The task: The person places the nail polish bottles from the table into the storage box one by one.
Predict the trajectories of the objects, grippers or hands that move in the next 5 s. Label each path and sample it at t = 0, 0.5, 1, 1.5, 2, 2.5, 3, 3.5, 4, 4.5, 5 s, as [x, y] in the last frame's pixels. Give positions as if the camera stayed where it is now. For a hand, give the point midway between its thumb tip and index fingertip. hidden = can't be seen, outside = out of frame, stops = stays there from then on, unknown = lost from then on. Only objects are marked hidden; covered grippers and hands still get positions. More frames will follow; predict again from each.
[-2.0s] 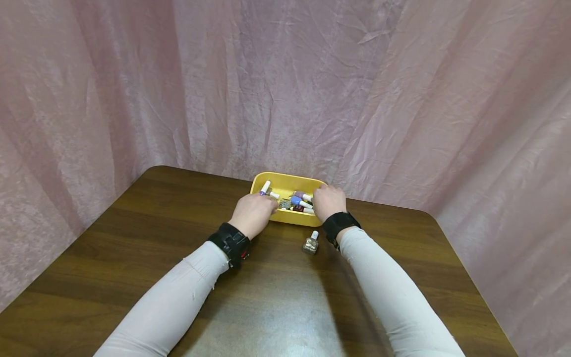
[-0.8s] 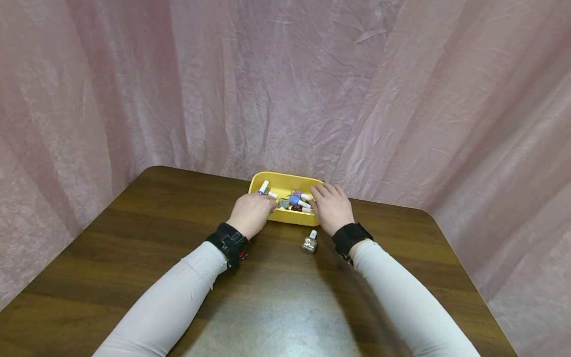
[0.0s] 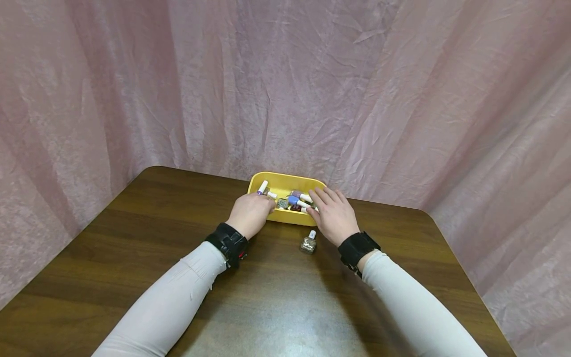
right hand: [306, 200] [306, 203] [305, 211] [305, 219] [303, 231] [301, 241] [299, 243] stops

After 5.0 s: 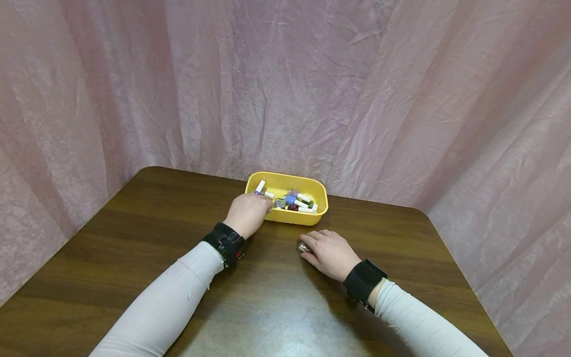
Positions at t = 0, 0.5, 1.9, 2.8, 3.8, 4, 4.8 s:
clear glitter nail polish bottle with white cap: [303, 247] [302, 248] [311, 216] [306, 201] stops
right hand: [298, 245] [298, 247] [306, 215] [300, 201] stops

